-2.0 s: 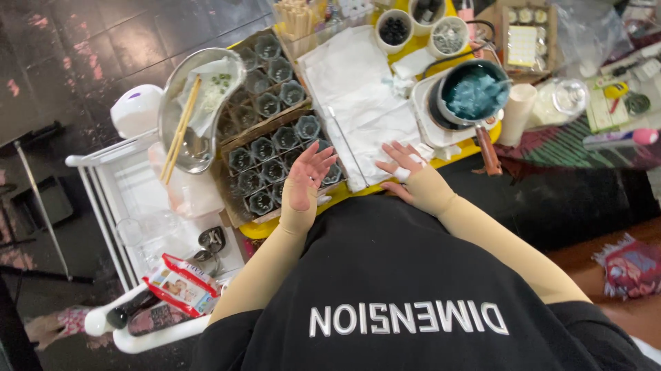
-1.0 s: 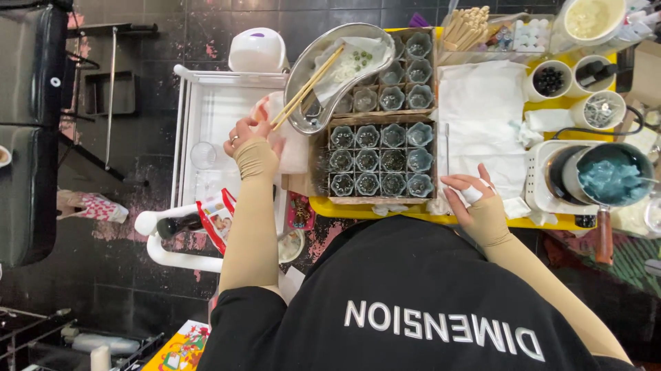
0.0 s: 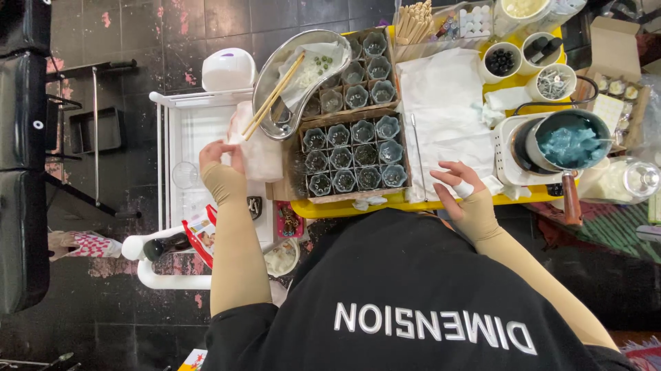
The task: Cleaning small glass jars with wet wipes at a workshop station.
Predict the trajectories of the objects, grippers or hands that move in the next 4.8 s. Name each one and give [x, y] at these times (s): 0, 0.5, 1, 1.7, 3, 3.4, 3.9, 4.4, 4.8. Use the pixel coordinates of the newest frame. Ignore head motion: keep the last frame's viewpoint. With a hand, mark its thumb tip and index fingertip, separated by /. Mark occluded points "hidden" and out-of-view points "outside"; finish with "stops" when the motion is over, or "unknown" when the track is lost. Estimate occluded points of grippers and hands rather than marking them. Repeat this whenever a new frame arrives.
white paper tissue: [240, 132] [210, 140] [314, 150] [439, 164] [461, 213] [482, 215] [484, 222] [454, 211] [440, 208]
left hand: [237, 147]/[233, 148] [186, 150]/[183, 153] [273, 144]/[273, 138] [425, 197]/[431, 155] [394, 166]/[417, 141] [470, 221]/[472, 179] [468, 228]/[482, 226] [430, 229]/[445, 223] [419, 209]/[427, 187]
right hand: [436, 187]/[433, 174] [436, 187]/[435, 171] [435, 172]/[428, 142] [425, 163]/[421, 152] [461, 229]/[453, 217] [478, 218]/[469, 211] [480, 221]/[486, 210] [454, 212]/[433, 200] [427, 190]/[415, 187]

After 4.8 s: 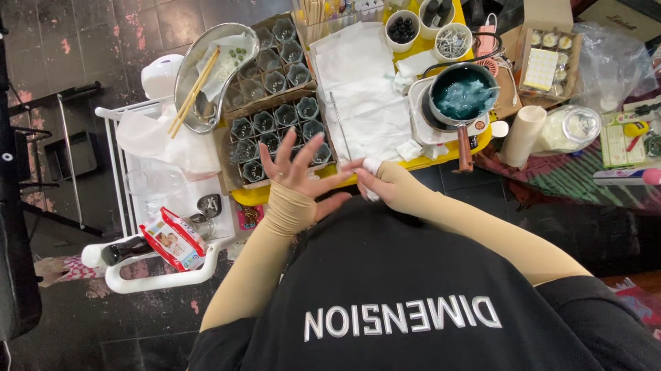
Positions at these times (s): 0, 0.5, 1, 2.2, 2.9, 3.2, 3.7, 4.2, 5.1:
white paper tissue: [370, 192] [313, 188] [331, 153] [289, 153] [273, 183] [282, 196] [272, 195] stops
left hand: [348, 195]/[349, 173] [333, 201]/[325, 166] [317, 204]/[315, 178] [291, 161]/[283, 151] [269, 193]/[269, 186] [270, 201]/[275, 197] [270, 215]/[259, 202] [194, 247]/[160, 258] [193, 249]/[151, 263]
right hand: [356, 175]/[349, 174] [321, 188]/[312, 182] [333, 157]/[331, 161] [324, 162]/[306, 114] [321, 187]/[316, 167] [333, 183]/[329, 172] [317, 185]/[315, 178] [299, 192]/[296, 186] [303, 180]/[300, 176]

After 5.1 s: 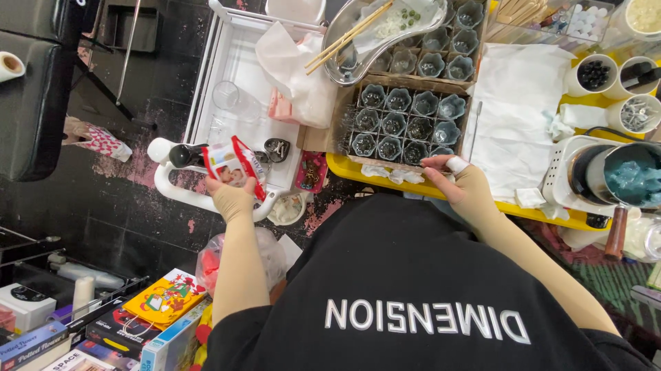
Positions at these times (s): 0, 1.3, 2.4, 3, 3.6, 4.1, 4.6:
red wet wipe pack: [233, 168] [479, 144] [477, 164] [477, 164] [458, 158] [466, 152] [401, 153]
white wet wipe: hidden hidden hidden [484, 159] [630, 154] [497, 202] [462, 183]
left hand: [253, 179]/[210, 173] [474, 164]/[489, 95] [443, 189]/[439, 124] [440, 188]/[437, 120] [420, 176]/[416, 109] [427, 176]/[426, 109] [391, 169]/[349, 131]
right hand: [430, 171]/[425, 165] [497, 174]/[495, 153] [475, 179]/[484, 176] [476, 181]/[483, 173] outside/[650, 109] [480, 176]/[467, 157] [432, 166]/[444, 131]

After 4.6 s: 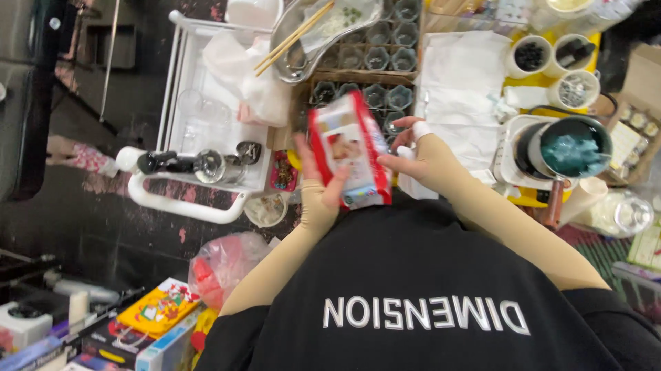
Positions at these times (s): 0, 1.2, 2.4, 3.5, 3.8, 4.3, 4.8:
red wet wipe pack: [349, 151] [211, 171] [216, 165] stops
white wet wipe: [415, 177] [443, 175] [478, 162] [499, 169] [501, 167] [502, 149] [509, 132]
left hand: [344, 168]/[301, 133] [212, 175]/[227, 170] [477, 160]/[467, 164] [488, 174]/[489, 138] [488, 169]/[489, 134] [465, 143]/[462, 112] [447, 147]/[452, 123]
right hand: [383, 162]/[395, 127] [462, 169]/[460, 132] [473, 183]/[491, 170] [500, 200]/[502, 186] [505, 189]/[511, 177] [515, 184]/[541, 170] [522, 129]/[513, 117]

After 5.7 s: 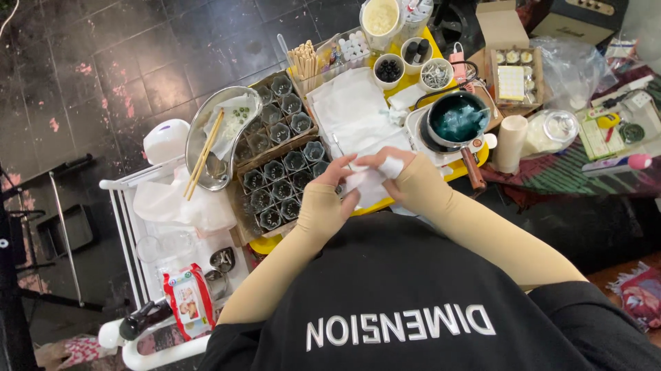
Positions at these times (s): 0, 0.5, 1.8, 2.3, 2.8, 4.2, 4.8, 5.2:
white wet wipe: [368, 185] [371, 159] [385, 161] [399, 170] [401, 168] [400, 178] [362, 163] [378, 167]
small faceted glass jar: [281, 85] [281, 85] [281, 85] [278, 84] [275, 83] [351, 158] [359, 175] [370, 177]
left hand: [355, 190]/[355, 158] [331, 177]/[343, 171] [351, 145]/[343, 148] [303, 94]/[271, 69] [302, 95]/[262, 72] [349, 157]/[346, 146] [383, 185]/[375, 163] [386, 183]/[376, 161]
right hand: [386, 182]/[359, 164] [399, 131]/[385, 142] [399, 164]/[380, 154] [406, 169]/[392, 164] [410, 173]/[394, 164] [406, 186]/[393, 181] [390, 179]/[370, 163] [389, 158]/[374, 159]

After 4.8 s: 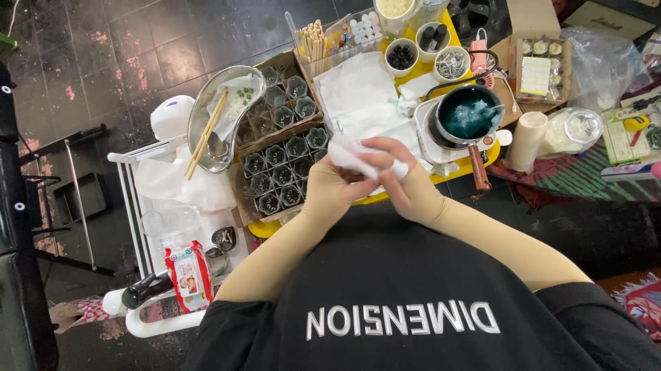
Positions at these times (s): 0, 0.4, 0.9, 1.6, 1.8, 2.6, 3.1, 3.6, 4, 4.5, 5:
white wet wipe: [351, 158] [371, 161] [363, 162] [379, 176] [374, 179] [401, 178] [397, 178] [397, 178] [399, 179] [408, 168] [394, 165]
small faceted glass jar: [351, 168] [362, 169] [364, 170] [370, 171] [362, 163] [282, 61] [285, 63] stops
small faceted glass jar: [296, 88] [296, 88] [296, 88] [296, 88] [296, 88] [296, 88] [296, 88] [294, 84] [293, 82] [312, 96] [357, 152]
left hand: [374, 181]/[367, 157] [377, 178]/[367, 156] [370, 158]/[385, 166] [371, 187]/[371, 159] [362, 180]/[359, 150] [296, 64]/[275, 52] [294, 70]/[276, 54] [308, 90]/[276, 72] [309, 96]/[274, 79] [304, 101]/[292, 98] [347, 165]/[352, 139]
right hand: [378, 176]/[359, 158] [382, 153]/[368, 152] [372, 187]/[369, 169] [381, 147]/[383, 187] [386, 153]/[396, 183] [403, 167]/[400, 184] [399, 169]/[397, 183] [399, 171]/[395, 185] [400, 173]/[395, 187] [406, 164]/[396, 157] [414, 136]/[375, 138]

